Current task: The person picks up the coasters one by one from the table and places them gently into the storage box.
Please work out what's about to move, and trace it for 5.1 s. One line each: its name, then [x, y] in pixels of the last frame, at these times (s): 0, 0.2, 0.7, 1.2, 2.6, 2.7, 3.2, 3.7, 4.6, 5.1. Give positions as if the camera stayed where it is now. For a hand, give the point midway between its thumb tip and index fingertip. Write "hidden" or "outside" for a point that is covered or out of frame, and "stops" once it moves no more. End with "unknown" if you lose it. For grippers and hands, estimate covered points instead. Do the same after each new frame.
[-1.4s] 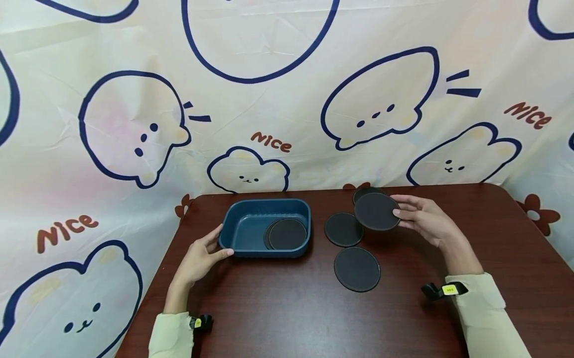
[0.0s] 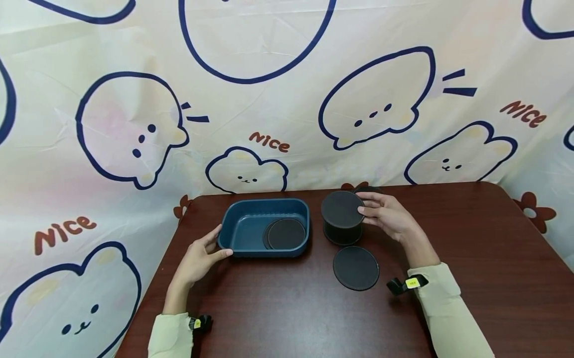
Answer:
round black coaster: [343, 210] [339, 210] [330, 211] [319, 215] [297, 219] [296, 219] [292, 220] [286, 223] [283, 228] [287, 233]
right hand: [352, 200] [348, 200] [340, 201] [328, 205] [304, 208] [303, 208] [298, 209] [291, 211] [285, 215] [299, 208]

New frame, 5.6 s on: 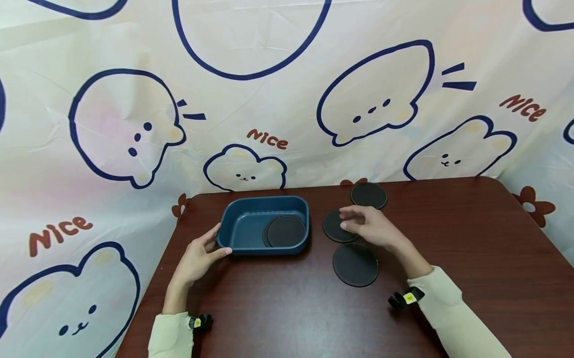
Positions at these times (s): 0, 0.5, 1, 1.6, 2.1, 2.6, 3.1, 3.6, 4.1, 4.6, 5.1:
round black coaster: [355, 265] [355, 265] [355, 265] [356, 265] [357, 265] [363, 260] [364, 252] [367, 242] [373, 226] [377, 217] [376, 211]
right hand: [335, 217] [357, 229] [353, 243] [349, 257] [351, 252] [362, 246] [366, 238] [371, 229] [380, 216] [386, 209] [386, 203]

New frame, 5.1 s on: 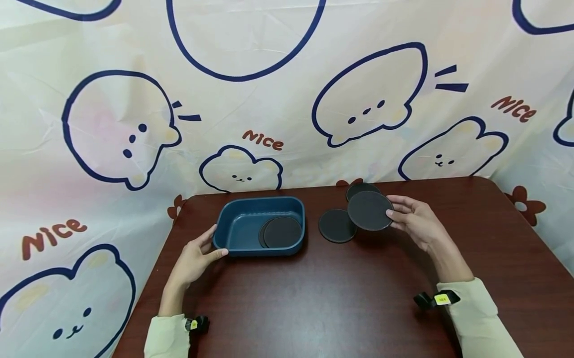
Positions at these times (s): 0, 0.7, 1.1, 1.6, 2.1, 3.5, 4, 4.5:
round black coaster: [370, 211] [357, 207] [348, 208] [336, 209] [324, 210] [295, 220] [287, 222] [282, 222]
right hand: [381, 204] [368, 200] [358, 201] [346, 201] [334, 202] [303, 210] [294, 209] [287, 209]

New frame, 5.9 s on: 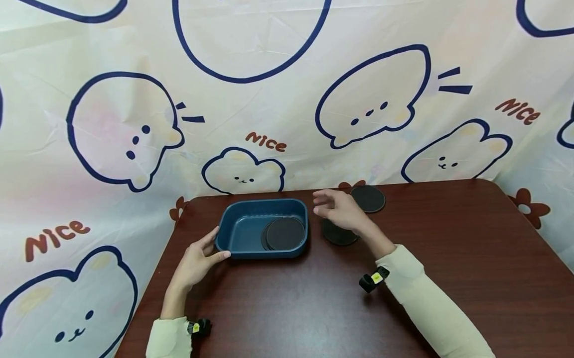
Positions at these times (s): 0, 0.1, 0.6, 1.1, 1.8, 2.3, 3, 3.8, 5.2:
round black coaster: [341, 230] [341, 230] [341, 230] [341, 230] [341, 231] [341, 231] [342, 232] [345, 229] [347, 219]
right hand: [307, 202] [315, 202] [338, 205] [335, 215] [334, 219] [334, 222] [337, 221] [347, 219] [354, 211]

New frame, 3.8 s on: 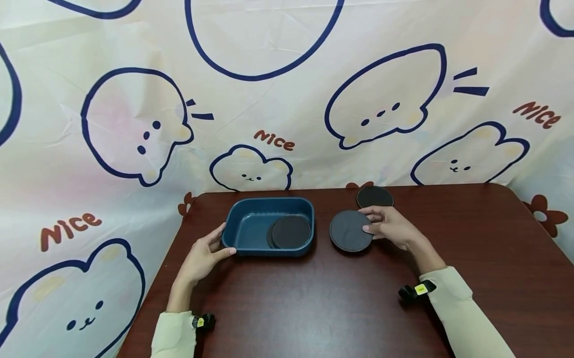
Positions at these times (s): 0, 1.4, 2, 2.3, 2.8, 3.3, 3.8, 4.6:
round black coaster: [352, 231] [354, 220] [347, 217] [339, 216] [332, 217] [321, 215] [312, 216] [302, 220]
right hand: [354, 220] [361, 212] [355, 208] [349, 208] [340, 208] [331, 207] [322, 207] [309, 210]

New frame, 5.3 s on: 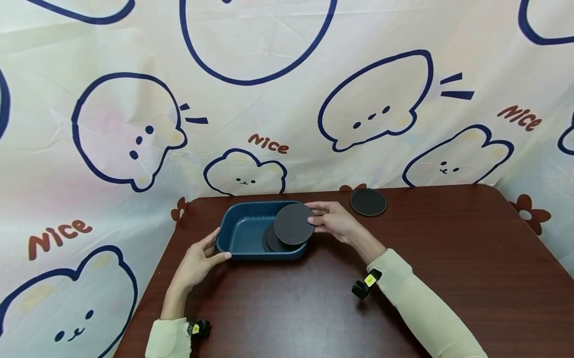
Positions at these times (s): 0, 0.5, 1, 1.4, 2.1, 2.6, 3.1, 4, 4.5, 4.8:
round black coaster: [294, 224] [288, 225] [285, 227] [284, 229] [286, 233] stops
right hand: [300, 212] [292, 211] [289, 212] [287, 213] [294, 205] [334, 200] [361, 193] [364, 196] stops

